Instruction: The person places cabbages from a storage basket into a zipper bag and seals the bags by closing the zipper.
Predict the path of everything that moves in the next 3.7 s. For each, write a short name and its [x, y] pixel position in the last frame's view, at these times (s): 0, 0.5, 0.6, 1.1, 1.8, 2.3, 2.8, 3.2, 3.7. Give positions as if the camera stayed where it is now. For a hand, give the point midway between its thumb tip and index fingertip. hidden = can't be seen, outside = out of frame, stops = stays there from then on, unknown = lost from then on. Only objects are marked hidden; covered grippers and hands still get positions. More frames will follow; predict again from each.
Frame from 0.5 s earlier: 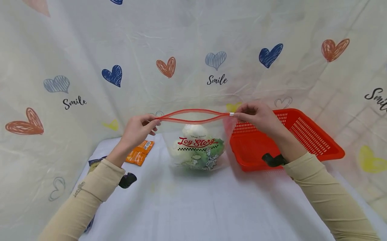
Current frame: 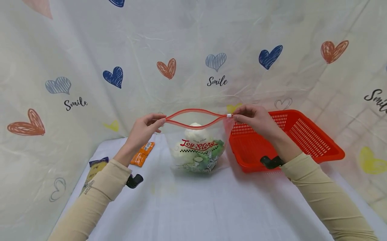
clear Toy Story zipper bag with cabbages: [198, 143] [199, 148] [198, 148] [197, 151] [196, 153] [194, 151] [196, 146] [195, 145] [201, 144]
left hand: [171, 119] [200, 115] [211, 118] [225, 123] [226, 127] [219, 126] [200, 126] [190, 126] [172, 126]
right hand: [238, 115] [234, 119] [234, 118] [234, 121] [230, 125] [232, 123] [238, 121] [240, 119] [248, 119]

